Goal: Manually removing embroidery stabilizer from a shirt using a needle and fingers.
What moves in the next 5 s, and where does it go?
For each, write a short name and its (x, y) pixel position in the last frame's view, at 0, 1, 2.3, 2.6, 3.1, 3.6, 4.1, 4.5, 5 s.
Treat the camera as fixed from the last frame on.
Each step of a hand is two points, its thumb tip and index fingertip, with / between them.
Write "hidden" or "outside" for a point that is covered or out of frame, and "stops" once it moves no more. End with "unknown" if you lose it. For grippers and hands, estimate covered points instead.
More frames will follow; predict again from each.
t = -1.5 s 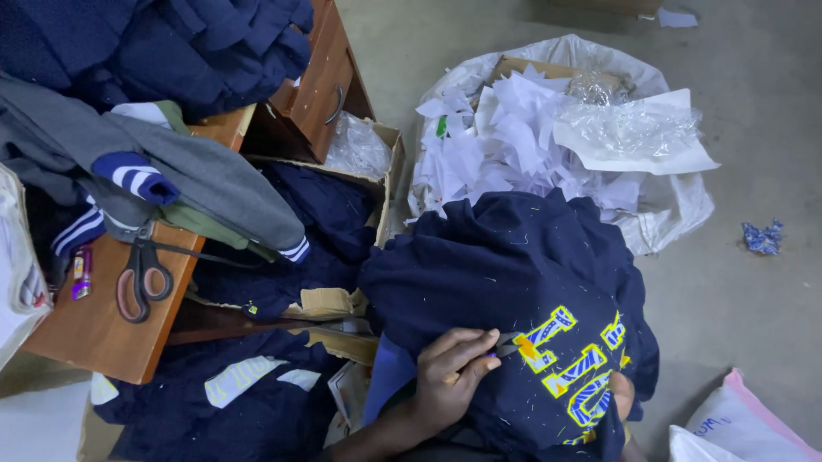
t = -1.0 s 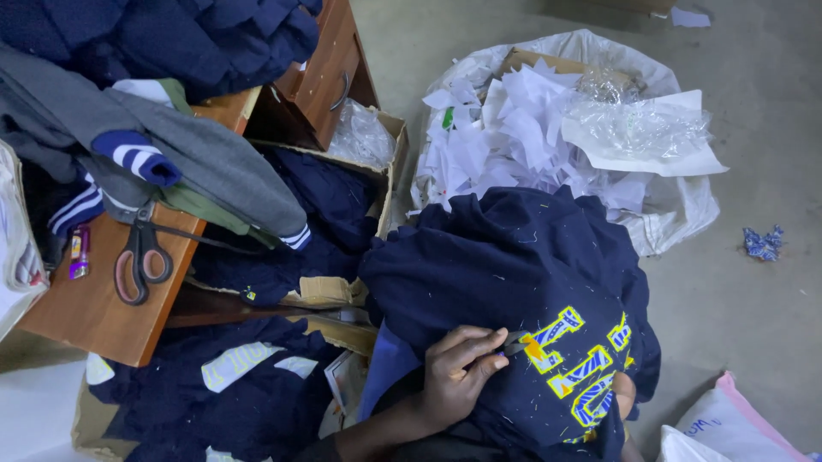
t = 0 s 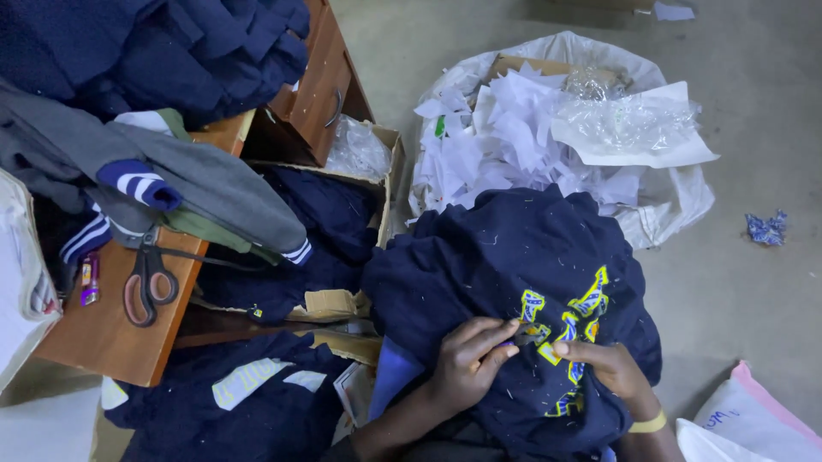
navy shirt with ISK LIONS embroidery: (539, 314) (537, 315) (540, 316) (538, 318) (533, 320) (540, 317) (533, 289) (532, 308) (538, 309)
small purple thread snips: (516, 339) (498, 341) (492, 336) (488, 322) (483, 342) (473, 341) (500, 288) (536, 375) (518, 358)
left hand: (515, 348)/(514, 327) (500, 348)/(491, 329) (496, 346)/(490, 325) (485, 331)/(488, 317) (487, 346)/(497, 337) (476, 347)/(498, 336) (525, 306)/(526, 293) (545, 383)/(546, 391) (519, 365)/(524, 329)
right hand: (569, 370)/(559, 348) (573, 323)/(549, 309) (570, 352)/(568, 325) (565, 336)/(544, 323) (569, 376)/(555, 348) (575, 355)/(556, 328) (588, 317)/(582, 288) (566, 363)/(547, 343) (587, 336)/(565, 325)

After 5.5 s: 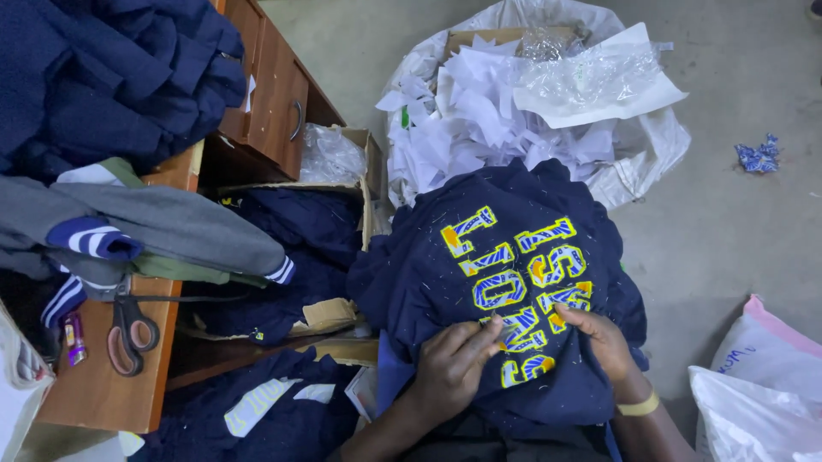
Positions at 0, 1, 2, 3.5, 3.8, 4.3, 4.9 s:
small purple thread snips: (497, 341) (493, 344) (479, 350) (458, 313) (468, 351) stops
left hand: (493, 347)/(497, 320) (496, 355)/(499, 325) (490, 348)/(492, 313) (474, 333)/(447, 287) (477, 357)/(468, 326) (474, 359)/(463, 331) (474, 357)/(474, 336)
right hand: (560, 335)/(554, 307) (563, 304)/(546, 294) (550, 344)/(535, 305) (557, 343)/(537, 331) (540, 353)/(527, 327) (537, 359)/(528, 337) (555, 355)/(542, 339)

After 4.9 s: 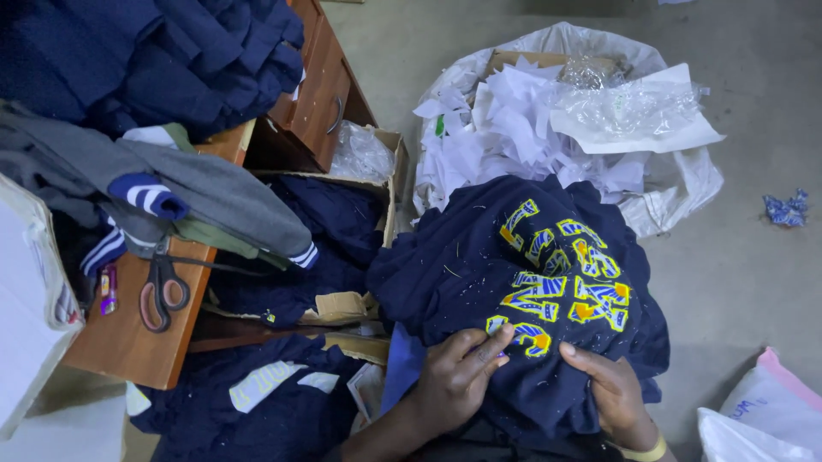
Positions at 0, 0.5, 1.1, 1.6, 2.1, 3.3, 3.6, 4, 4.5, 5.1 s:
navy shirt with ISK LIONS embroidery: (534, 295) (535, 299) (537, 296) (539, 302) (545, 311) (544, 311) (538, 311) (535, 310) (537, 309) (541, 311)
small purple thread snips: (498, 350) (503, 350) (524, 363) (483, 362) (522, 359) (555, 373) (555, 367) (543, 355) (528, 335) (553, 361)
left hand: (502, 355)/(509, 331) (496, 352)/(524, 341) (526, 367)/(529, 333) (517, 361)/(503, 317) (539, 369)/(529, 317) (559, 379)/(561, 348) (559, 378)/(554, 339) (551, 369)/(543, 328) (536, 344)/(527, 303) (557, 371)/(555, 330)
right hand: (576, 368)/(565, 351) (585, 370)/(570, 357) (577, 352)/(567, 324) (522, 369)/(510, 331) (597, 320)/(582, 302) (586, 348)/(579, 322) (590, 360)/(585, 338) (594, 364)/(596, 347) (589, 365)/(580, 341) (614, 338)/(594, 310)

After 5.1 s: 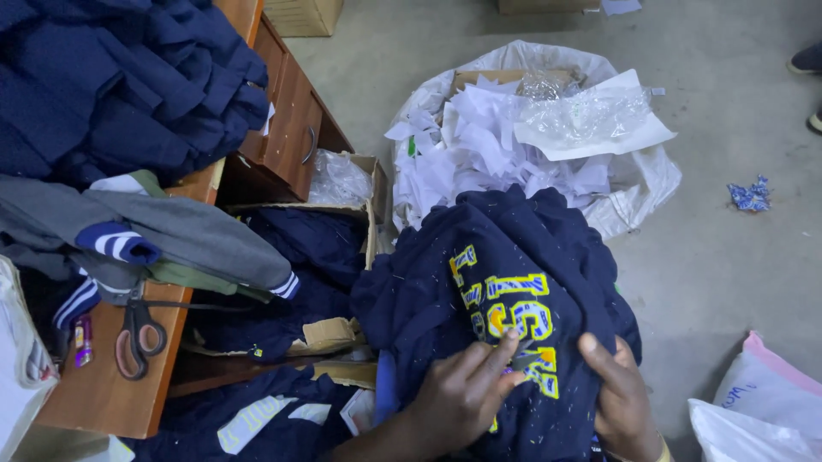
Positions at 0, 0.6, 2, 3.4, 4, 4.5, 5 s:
small purple thread snips: (515, 364) (493, 333) (521, 372) (537, 374) (537, 371) (471, 356) (457, 328)
left hand: (520, 374)/(514, 334) (503, 340)/(492, 302) (524, 392)/(516, 360) (536, 390)/(531, 356) (535, 389)/(534, 357) (502, 361)/(501, 323) (474, 324)/(490, 301)
right hand: (574, 336)/(556, 311) (561, 355)/(539, 318) (549, 346)/(543, 321) (563, 343)/(555, 321) (562, 344)/(557, 324) (558, 378)/(547, 345) (584, 382)/(568, 362)

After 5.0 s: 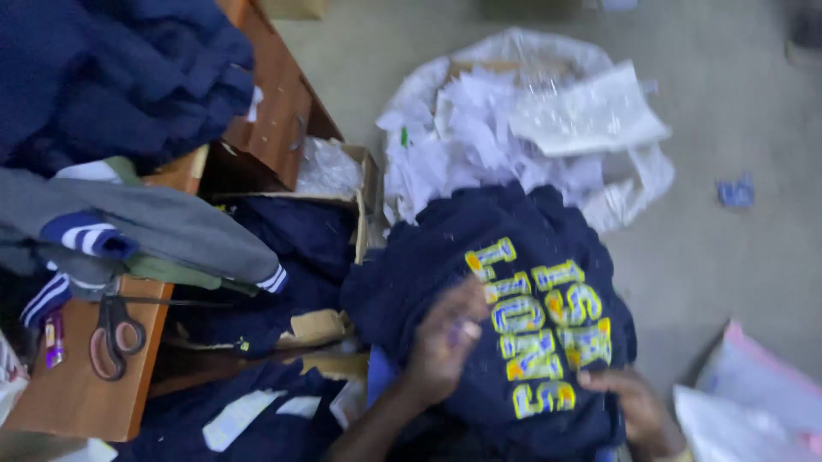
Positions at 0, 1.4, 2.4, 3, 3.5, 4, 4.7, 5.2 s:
navy shirt with ISK LIONS embroidery: (516, 314) (512, 307) (509, 311) (507, 306) (507, 308) (509, 306) stops
small purple thread snips: (459, 327) (494, 339) (503, 346) (512, 339) (495, 333) (473, 367) (484, 320) (487, 315)
left hand: (476, 325)/(493, 301) (499, 347)/(492, 315) (503, 354)/(501, 322) (514, 351)/(511, 319) (501, 347)/(500, 314) (492, 381)/(499, 343) (484, 329)/(509, 325) (486, 329)/(509, 325)
right hand: (581, 386)/(566, 364) (545, 337)/(540, 312) (545, 351)/(547, 320) (539, 363)/(544, 330) (551, 359)/(555, 326) (570, 320)/(550, 307) (561, 308)/(524, 298) (560, 307)/(530, 295)

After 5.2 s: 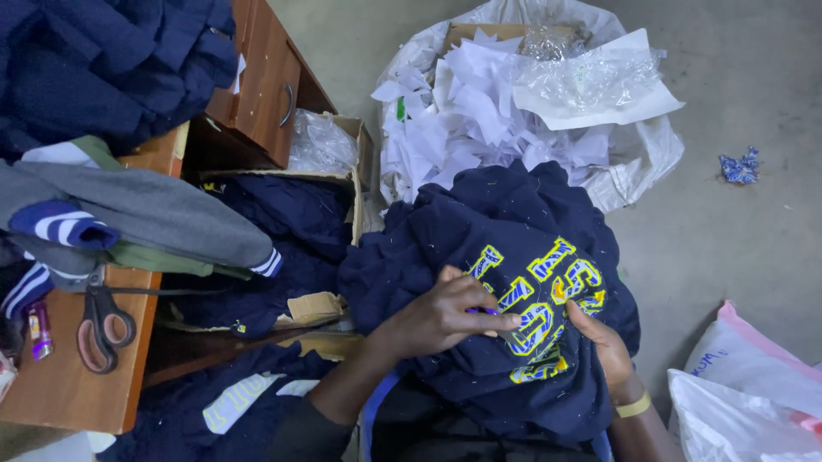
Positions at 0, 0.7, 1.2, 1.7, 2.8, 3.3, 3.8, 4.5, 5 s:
navy shirt with ISK LIONS embroidery: (511, 295) (516, 300) (519, 306) (520, 307) (527, 313) (525, 316) (519, 304) (519, 301) (526, 305)
small purple thread snips: (493, 313) (503, 333) (510, 332) (513, 335) (515, 303) (510, 307) (484, 343) (504, 358) (518, 379)
left hand: (492, 326)/(517, 323) (503, 342)/(510, 311) (506, 335)/(514, 309) (510, 335)/(521, 314) (515, 323)/(540, 315) (510, 322)/(533, 313) (493, 351)/(492, 325) (495, 363)/(506, 342) (518, 386)/(519, 361)
right hand: (569, 300)/(536, 287) (565, 345)/(557, 328) (558, 365)/(552, 338) (557, 364)/(553, 334) (564, 350)/(562, 304) (566, 352)/(550, 304) (549, 351)/(537, 307) (558, 348)/(548, 312) (558, 355)/(551, 307)

